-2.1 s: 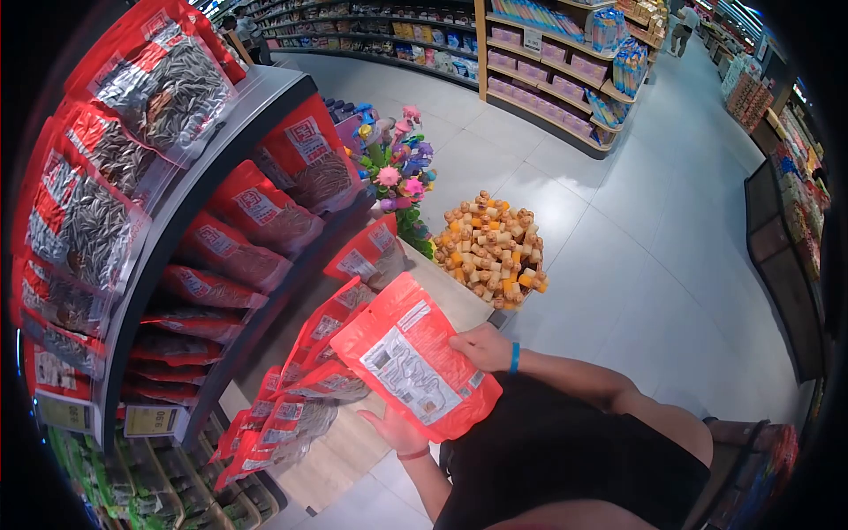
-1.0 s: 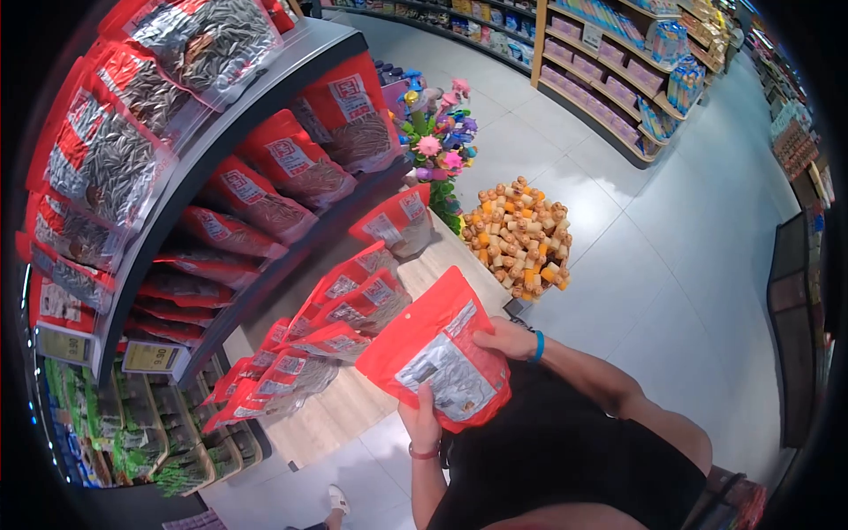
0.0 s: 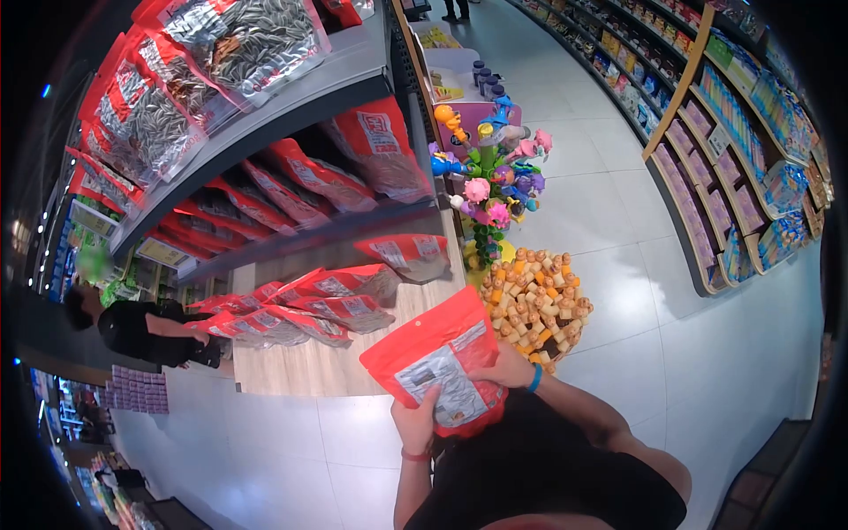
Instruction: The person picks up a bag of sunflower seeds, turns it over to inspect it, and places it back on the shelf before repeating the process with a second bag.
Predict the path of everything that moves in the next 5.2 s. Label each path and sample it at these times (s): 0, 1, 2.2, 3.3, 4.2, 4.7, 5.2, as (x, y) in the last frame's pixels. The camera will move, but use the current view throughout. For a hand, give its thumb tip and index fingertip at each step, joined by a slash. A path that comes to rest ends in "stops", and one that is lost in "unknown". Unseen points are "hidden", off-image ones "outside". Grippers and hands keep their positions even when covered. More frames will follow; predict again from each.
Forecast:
red sunflower seed bag: (439, 364) (431, 363) (351, 399) (329, 417) (422, 323) (410, 296) (408, 293)
left hand: (435, 388)/(421, 375) (463, 423)/(443, 401) (347, 439)/(350, 411) (340, 416)/(351, 405) (380, 397)/(397, 388) (380, 408)/(394, 401) (384, 428)/(393, 425)
right hand: (468, 378)/(462, 354) (473, 351)/(452, 331) (390, 411)/(388, 374) (370, 451)/(338, 409) (454, 330)/(454, 309) (436, 303)/(441, 287) (436, 307)/(441, 296)

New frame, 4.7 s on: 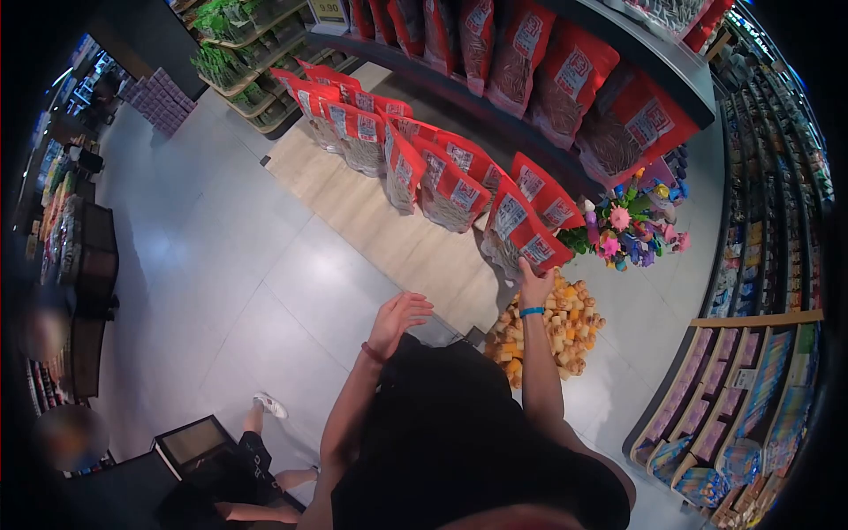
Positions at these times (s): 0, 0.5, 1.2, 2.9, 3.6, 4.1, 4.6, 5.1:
red sunflower seed bag: (452, 192) (452, 192) (452, 192) (452, 192) (437, 180) (438, 223) (386, 220) (380, 211)
left hand: (407, 294)/(423, 299) (378, 310)/(386, 314) (363, 346)/(363, 351) (310, 390)/(317, 390) (277, 315)/(283, 317) (331, 226)/(338, 211) (344, 247)/(362, 229) (334, 222)/(351, 207)
right hand: (523, 258)/(536, 251) (515, 260)/(524, 256) (469, 312)/(469, 316) (455, 264)/(456, 269) (456, 178)/(460, 179) (467, 226)/(472, 226) (441, 148)/(436, 157) (377, 272)/(414, 237)

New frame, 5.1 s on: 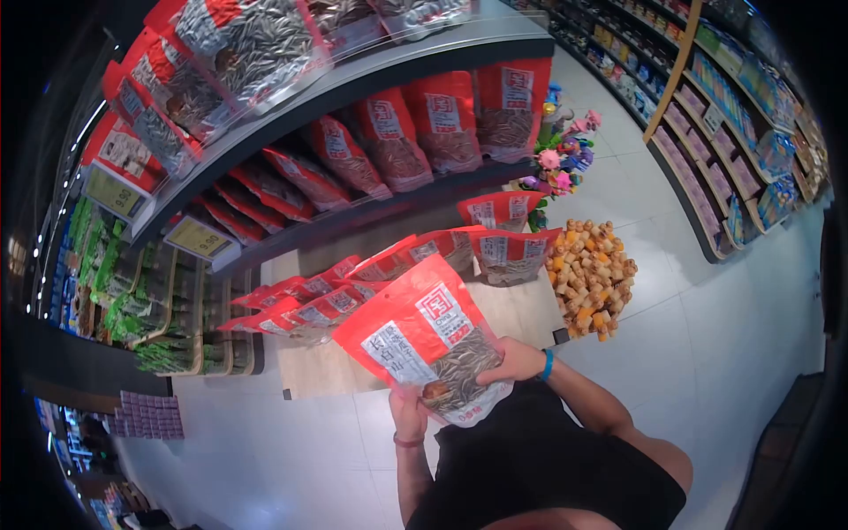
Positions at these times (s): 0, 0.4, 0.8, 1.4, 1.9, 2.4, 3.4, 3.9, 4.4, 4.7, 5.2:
red sunflower seed bag: (427, 344) (467, 381) (481, 391) (507, 340) (530, 274) (535, 291) (577, 267) (585, 269) (585, 276) (583, 280) (567, 287)
left hand: (412, 386)/(407, 364) (421, 398)/(426, 376) (431, 412)/(442, 388) (457, 360)/(473, 334) (555, 347)/(539, 326) (562, 358)/(537, 337) (578, 347)/(548, 321) (582, 346)/(553, 321) (574, 352)/(547, 327) (569, 358)/(541, 331) (565, 375)/(533, 349)
right hand: (480, 381)/(469, 334) (517, 428)/(510, 408) (534, 436)/(525, 416) (562, 376)/(547, 358) (584, 323)/(569, 297) (592, 312)/(577, 298) (620, 280)/(603, 266) (624, 285)/(609, 268) (628, 284)/(609, 269) (627, 289)/(605, 270) (609, 294)/(584, 277)

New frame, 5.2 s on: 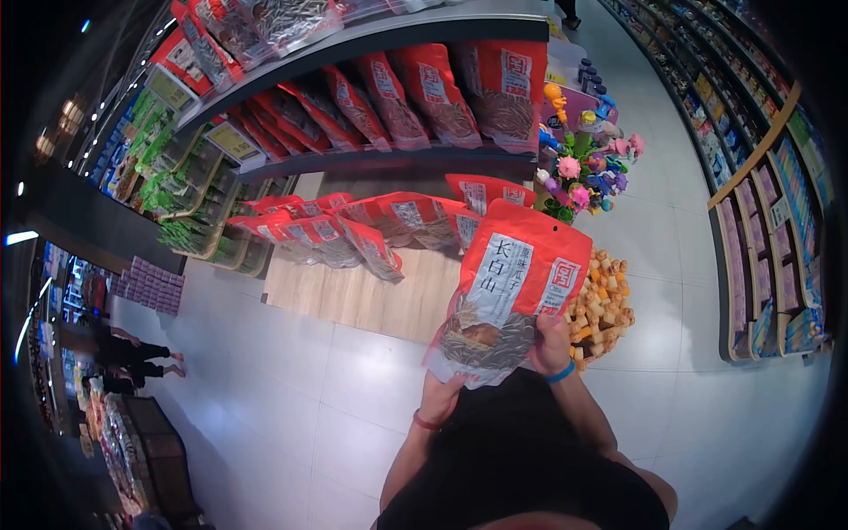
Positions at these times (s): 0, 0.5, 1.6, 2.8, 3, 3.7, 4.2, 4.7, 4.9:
red sunflower seed bag: (510, 291) (489, 287) (468, 288) (438, 251) (440, 240) (449, 245) (445, 239) (437, 239) (435, 235)
left hand: (457, 374)/(450, 336) (450, 368)/(437, 334) (393, 345)/(393, 336) (328, 321)/(336, 321) (328, 322)/(336, 322) (326, 325)/(334, 327) (327, 326)/(335, 327) (331, 326)/(338, 329) (334, 328)/(341, 330)
right hand: (541, 316)/(530, 289) (519, 308)/(513, 284) (474, 307)/(478, 291) (437, 268)/(447, 258) (440, 259)/(450, 252) (443, 282)/(455, 286) (446, 275)/(455, 274) (444, 276)/(453, 275) (439, 291)/(441, 294)

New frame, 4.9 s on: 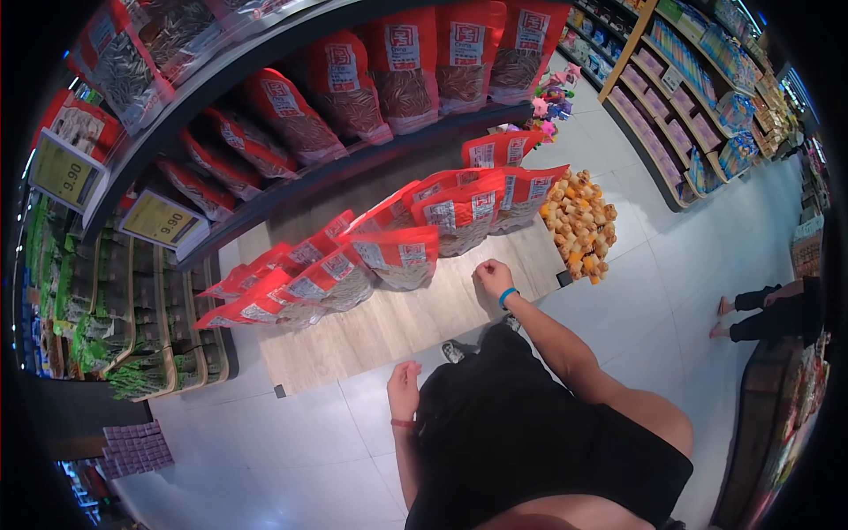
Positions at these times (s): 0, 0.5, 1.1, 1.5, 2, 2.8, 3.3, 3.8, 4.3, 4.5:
left hand: (411, 365)/(415, 364) (415, 338)/(417, 349) (413, 327)/(410, 336) (426, 347)/(415, 339) (441, 374)/(421, 363) (463, 389)/(442, 393) (461, 371)/(431, 382) (452, 362)/(419, 374) (436, 374)/(419, 382) (423, 380)/(410, 385)
right hand: (477, 268)/(479, 270) (494, 285)/(494, 305) (497, 277)/(494, 306) (497, 278)/(494, 307) (488, 288)/(492, 308) (465, 295)/(477, 307) (470, 295)/(479, 308) stops

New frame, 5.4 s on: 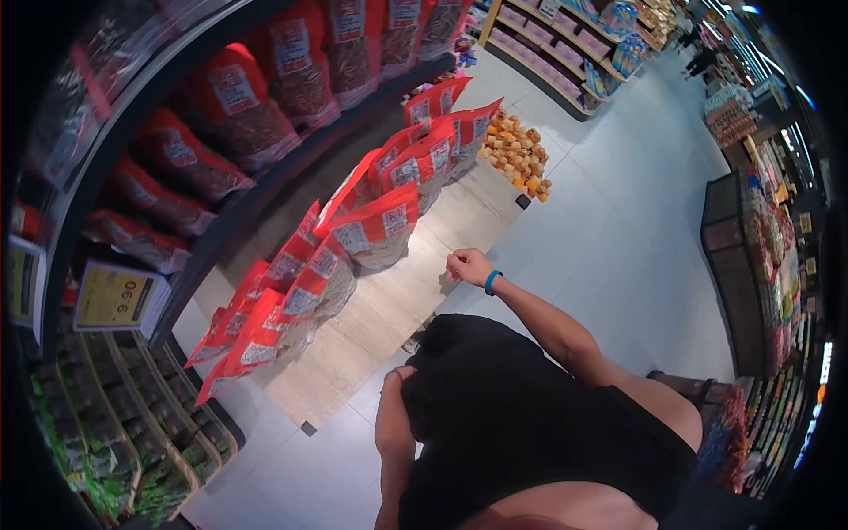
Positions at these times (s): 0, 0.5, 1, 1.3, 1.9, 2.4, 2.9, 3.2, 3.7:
red sunflower seed bag: (378, 231) (378, 231) (378, 231) (375, 231) (375, 235) (403, 232) (401, 233) (345, 308) (333, 371)
left hand: (418, 378)/(410, 386) (406, 383)/(402, 393) (404, 363)/(405, 372) (405, 369)/(405, 375) (401, 361)/(404, 364) (408, 362)/(409, 370) (397, 341)/(370, 322) (400, 361)/(363, 344) (395, 409)/(358, 398)
right hand: (449, 256)/(449, 269) (448, 240)/(447, 253) (431, 229)/(431, 230) (419, 231)/(418, 205) (398, 247)/(388, 231) (422, 252)/(418, 245) (448, 251)/(447, 251) (415, 310)/(390, 300) (398, 354)/(368, 347)

